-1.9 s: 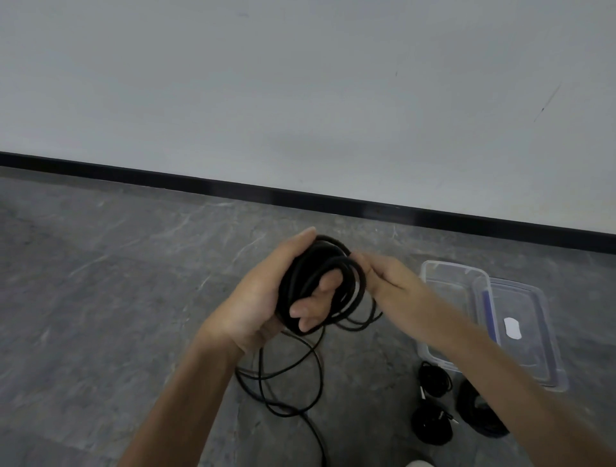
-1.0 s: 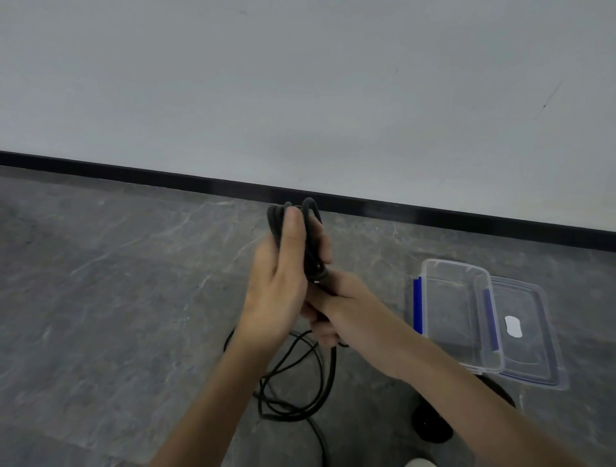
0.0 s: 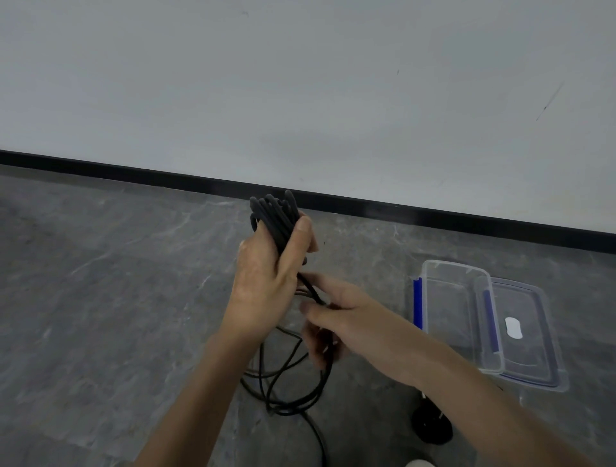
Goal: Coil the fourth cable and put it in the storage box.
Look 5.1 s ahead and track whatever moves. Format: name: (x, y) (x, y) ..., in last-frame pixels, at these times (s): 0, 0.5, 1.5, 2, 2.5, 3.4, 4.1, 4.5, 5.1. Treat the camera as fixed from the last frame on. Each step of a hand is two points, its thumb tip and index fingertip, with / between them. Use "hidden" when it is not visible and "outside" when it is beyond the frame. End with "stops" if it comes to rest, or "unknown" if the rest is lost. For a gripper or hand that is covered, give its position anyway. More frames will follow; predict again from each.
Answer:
long black cable: (279, 226) (271, 229) (281, 251) (327, 299) (333, 283) (290, 240) (245, 225) (251, 220) (321, 311)
left hand: (306, 215)/(314, 235) (312, 234)/(299, 230) (314, 254)/(295, 278) (344, 257)/(354, 309) (338, 236)/(337, 295) (288, 199)/(301, 223) (273, 211)/(288, 235) (284, 210)/(281, 234) (335, 244)/(340, 321)
right hand: (298, 303)/(278, 288) (306, 297)/(290, 300) (327, 284)/(307, 292) (343, 260)/(336, 251) (353, 249)/(336, 238) (308, 292)/(297, 274) (287, 322)/(274, 322) (294, 312)/(266, 298) (334, 281)/(330, 286)

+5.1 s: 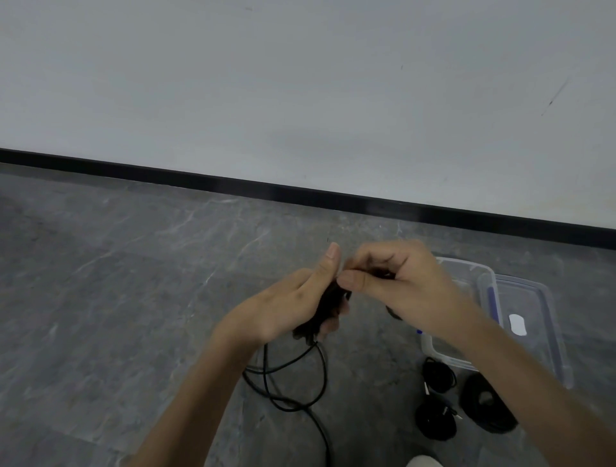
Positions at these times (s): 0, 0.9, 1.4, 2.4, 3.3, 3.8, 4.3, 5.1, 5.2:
long black cable: (325, 306) (334, 288) (332, 271) (286, 230) (272, 223) (318, 280) (338, 296) stops
left hand: (340, 239)/(345, 316) (355, 246)/(346, 298) (332, 239)/(322, 272) (262, 192)/(264, 222) (304, 210)/(302, 243) (333, 229)/(318, 292) (376, 290)/(345, 322) (349, 279)/(328, 309) (347, 278)/(328, 309)
right hand: (339, 276)/(334, 281) (361, 254)/(370, 241) (352, 238)/(327, 250) (324, 252)/(328, 292) (294, 301)/(309, 326) (311, 296)/(314, 310) (341, 295)/(353, 277) (365, 250)/(358, 250) (363, 248)/(351, 253)

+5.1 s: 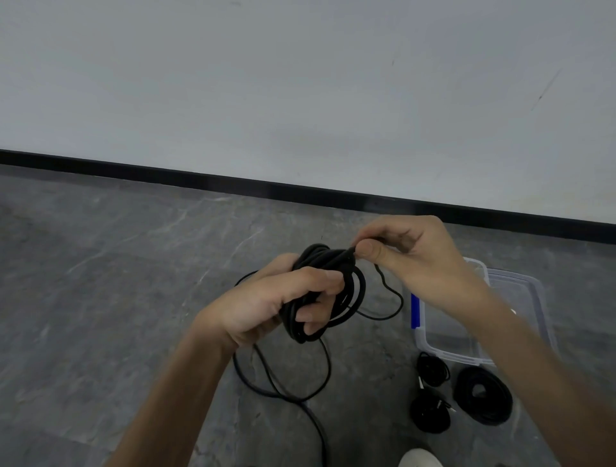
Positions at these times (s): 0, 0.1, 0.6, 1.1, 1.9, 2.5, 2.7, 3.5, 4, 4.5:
long black cable: (323, 292) (324, 291) (303, 244) (290, 228) (238, 212) (302, 295) (330, 301) (327, 290) (329, 288) (341, 291)
left hand: (339, 274)/(319, 305) (336, 274)/(319, 305) (306, 219)/(299, 240) (308, 205)/(309, 251) (273, 193)/(275, 221) (323, 230)/(316, 298) (349, 248)/(348, 305) (344, 246)/(335, 294) (356, 262)/(352, 283) (368, 248)/(365, 285)
right hand: (355, 245)/(349, 245) (353, 243)/(341, 249) (317, 254)/(326, 288) (297, 300)/(289, 287) (290, 312)/(270, 305) (308, 282)/(317, 271) (335, 257)/(347, 248) (333, 240)/(324, 238) (355, 219)/(328, 253) (376, 207)/(361, 268)

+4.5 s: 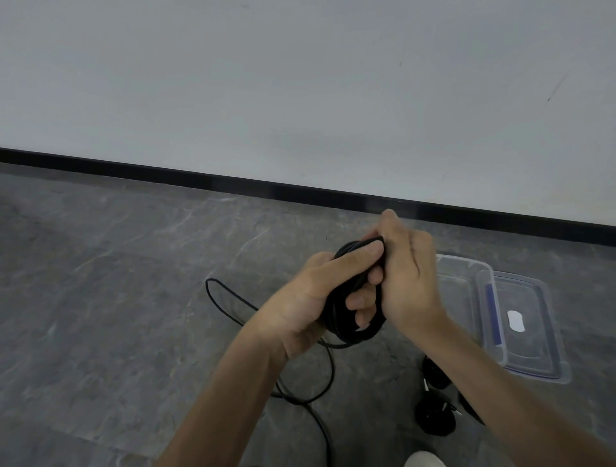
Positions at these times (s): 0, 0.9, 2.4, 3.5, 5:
long black cable: (352, 292) (362, 290) (315, 244) (275, 229) (266, 230)
left hand: (380, 250)/(376, 286) (395, 256)/(373, 287) (297, 198)/(308, 237) (272, 194)/(278, 216) (268, 191)/(272, 216)
right hand: (387, 209)/(371, 269) (371, 220)/(367, 261) (342, 219)/(302, 239) (301, 285)/(288, 278) (301, 299)/(282, 304)

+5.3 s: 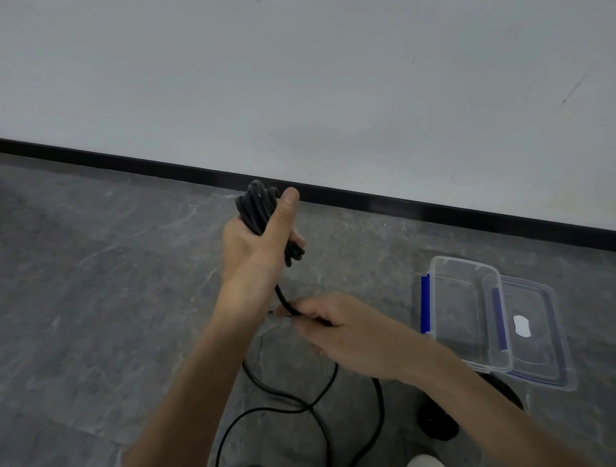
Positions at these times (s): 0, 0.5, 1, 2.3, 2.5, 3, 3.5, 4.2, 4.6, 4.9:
long black cable: (267, 219) (261, 215) (279, 221) (340, 293) (341, 305) (335, 295) (321, 269) (323, 243) (301, 228) (284, 220)
left hand: (294, 185)/(301, 235) (289, 185)/(295, 234) (333, 227)/(304, 254) (379, 302)/(344, 322) (383, 272)/(353, 310) (365, 256)/(341, 301) (324, 233)/(314, 270) (314, 215)/(310, 238) (292, 198)/(298, 216) (289, 197)/(298, 225)
right hand: (292, 315)/(269, 312) (303, 300)/(293, 324) (314, 293)/(293, 308) (367, 270)/(370, 261) (376, 260)/(363, 258) (369, 252)/(357, 246) (365, 233)/(344, 231) (350, 236)/(336, 265) (316, 278)/(302, 287) (309, 296)/(295, 297)

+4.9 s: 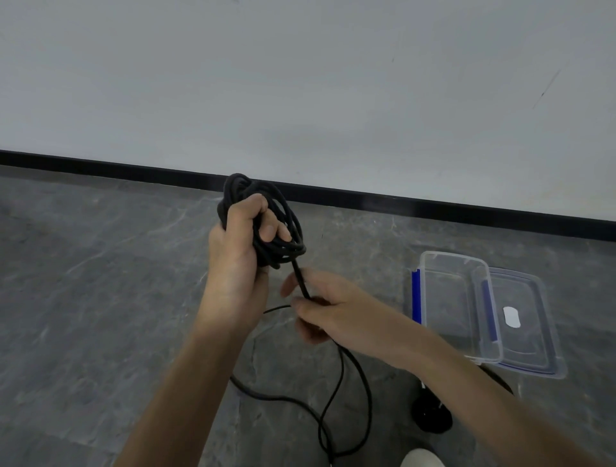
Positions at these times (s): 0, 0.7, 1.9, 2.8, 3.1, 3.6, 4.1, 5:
long black cable: (262, 221) (247, 212) (301, 265) (316, 279) (315, 287) (312, 297) (320, 322) (322, 316)
left hand: (266, 198)/(273, 227) (289, 203)/(285, 228) (331, 250)/(296, 297) (346, 280)/(324, 302) (353, 278)/(326, 307) (343, 275)/(324, 304) (338, 312)/(351, 318) (359, 268)/(346, 308)
right hand: (292, 297)/(278, 298) (282, 304)/(279, 328) (312, 290)/(307, 302) (343, 252)/(342, 243) (344, 256)/(339, 247) (344, 248)/(337, 237) (354, 263)/(346, 258) (365, 253)/(367, 246)

